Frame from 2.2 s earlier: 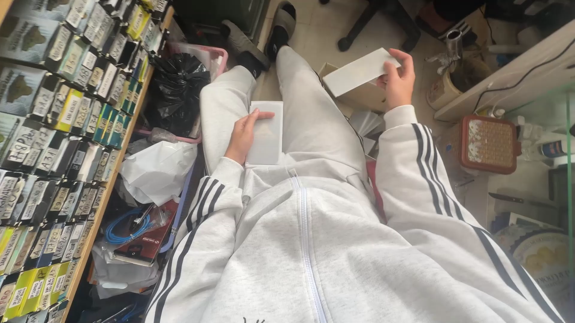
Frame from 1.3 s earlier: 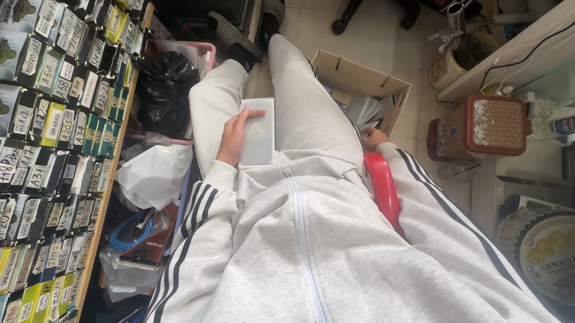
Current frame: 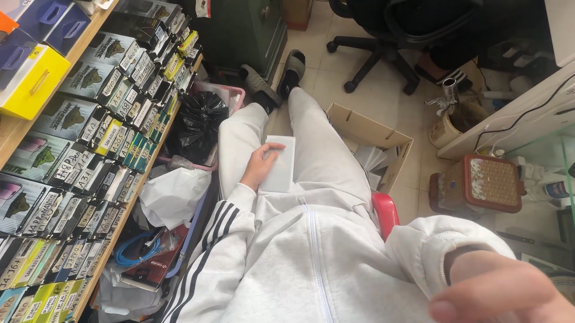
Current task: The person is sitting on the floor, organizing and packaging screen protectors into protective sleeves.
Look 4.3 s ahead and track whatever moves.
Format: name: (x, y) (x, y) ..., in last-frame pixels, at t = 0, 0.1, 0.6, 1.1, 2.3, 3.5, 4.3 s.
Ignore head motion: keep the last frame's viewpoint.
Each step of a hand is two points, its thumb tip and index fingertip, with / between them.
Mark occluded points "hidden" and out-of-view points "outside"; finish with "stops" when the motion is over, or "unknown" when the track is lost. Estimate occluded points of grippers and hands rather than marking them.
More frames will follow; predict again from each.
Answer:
white protective sleeve: hidden hidden (280, 160) (286, 155) stops
black screen protector with gold logo: hidden hidden hidden hidden (290, 151) (298, 127) (301, 124)
left hand: (276, 155)/(284, 147) (275, 155)/(284, 148) (279, 150)/(281, 141) (280, 145)/(275, 133) (289, 148)/(287, 150) stops

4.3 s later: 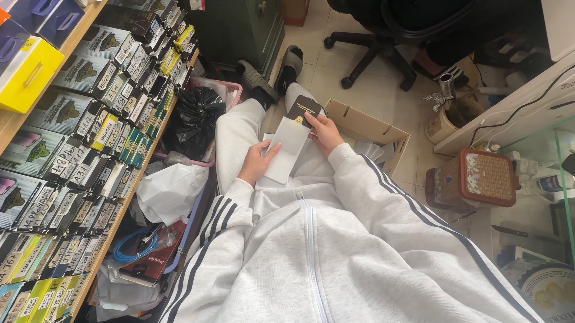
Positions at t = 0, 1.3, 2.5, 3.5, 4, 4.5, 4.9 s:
stack of sleeved screen protectors: (269, 169) (270, 182) stops
white protective sleeve: (286, 150) (277, 154) stops
left hand: (284, 143)/(284, 146) (277, 138)/(282, 141) stops
right hand: (302, 112)/(299, 116) (297, 115)/(299, 120) (297, 119)/(303, 99) (282, 143)/(273, 131) (282, 144)/(273, 130) (284, 140)/(275, 126) (285, 136)/(279, 121)

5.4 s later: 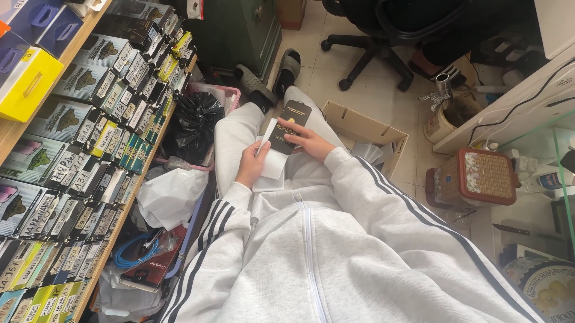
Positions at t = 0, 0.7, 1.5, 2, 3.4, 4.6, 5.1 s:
right hand: (284, 136)/(281, 116) (278, 146)/(270, 135) (286, 134)/(283, 114) (283, 136)/(280, 117) (283, 139)/(276, 130) (287, 132)/(287, 109) (288, 132)/(286, 111)

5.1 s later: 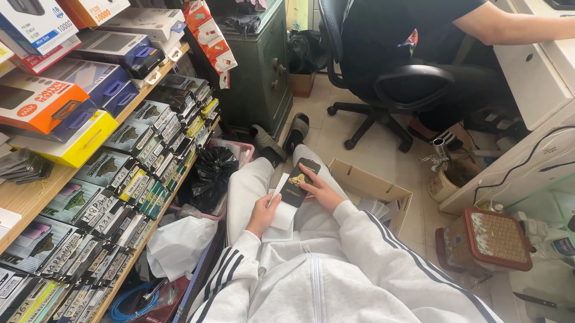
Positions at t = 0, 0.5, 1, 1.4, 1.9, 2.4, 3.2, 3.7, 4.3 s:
black screen protector with gold logo: (299, 182) (299, 181) (299, 180) (302, 185) (298, 180) (289, 174) (299, 178) stops
right hand: (298, 185)/(296, 166) (297, 186)/(295, 169) (300, 182)/(300, 167) (301, 179)/(305, 159) (298, 184)/(293, 177) (291, 201)/(281, 195) (291, 199)/(283, 188) (293, 196)/(285, 184) (305, 173)/(312, 168)

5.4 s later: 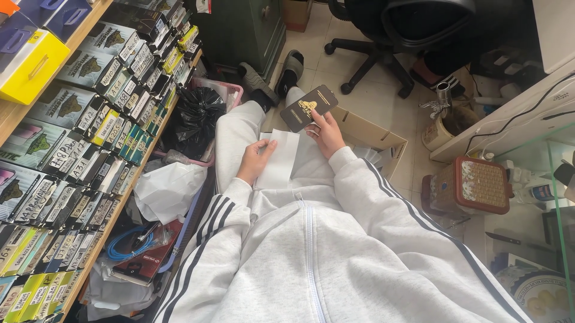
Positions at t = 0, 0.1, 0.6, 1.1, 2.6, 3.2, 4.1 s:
stack of sleeved screen protectors: (267, 172) (267, 172) (267, 172) (267, 172) (267, 172) (275, 170) (281, 159)
white protective sleeve: (280, 157) (280, 156) (280, 156) (279, 156) (281, 153) (296, 135) (372, 169)
black screen protector with gold logo: (309, 108) (305, 107) (308, 104) (303, 112) (286, 130) (296, 135) (372, 169)
right hand: (311, 111)/(309, 111) (307, 112)/(307, 111) (310, 110)/(310, 108) (304, 116)/(305, 112) (293, 130)/(292, 122) (311, 117)/(313, 107) (382, 175)/(386, 166)

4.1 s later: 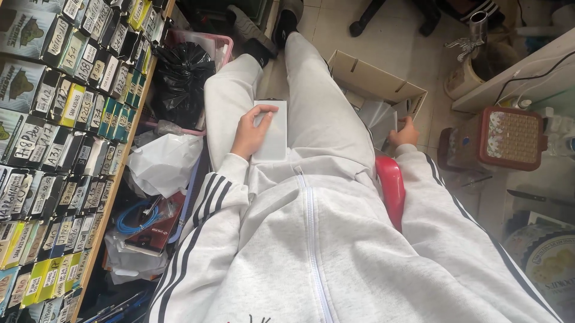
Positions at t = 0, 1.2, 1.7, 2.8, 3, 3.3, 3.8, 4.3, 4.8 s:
stack of sleeved screen protectors: (270, 131) (267, 131) (261, 142) (259, 145) (260, 145) (261, 144) (262, 150) stops
white protective sleeve: (270, 131) (272, 126) (278, 114) (278, 116) (277, 115) (275, 114) (268, 113) stops
black screen protector with gold logo: hidden hidden hidden (298, 71) (290, 73) (305, 65) (290, 80) (287, 86) (283, 85)
left hand: (270, 113)/(277, 109) (268, 112)/(255, 85) (279, 112)/(277, 111) (278, 113)/(277, 110) (278, 112)/(276, 110) (274, 109)/(273, 109) (263, 102)/(268, 102) (267, 103)/(271, 105) (265, 103)/(270, 106)
right hand: (394, 132)/(399, 121) (282, 94)/(278, 89) (294, 77)/(291, 80) (301, 64)/(299, 75) (291, 71)/(292, 82) (313, 59)/(310, 70) (298, 67)/(297, 77) (292, 79)/(296, 50) (277, 95)/(272, 73)

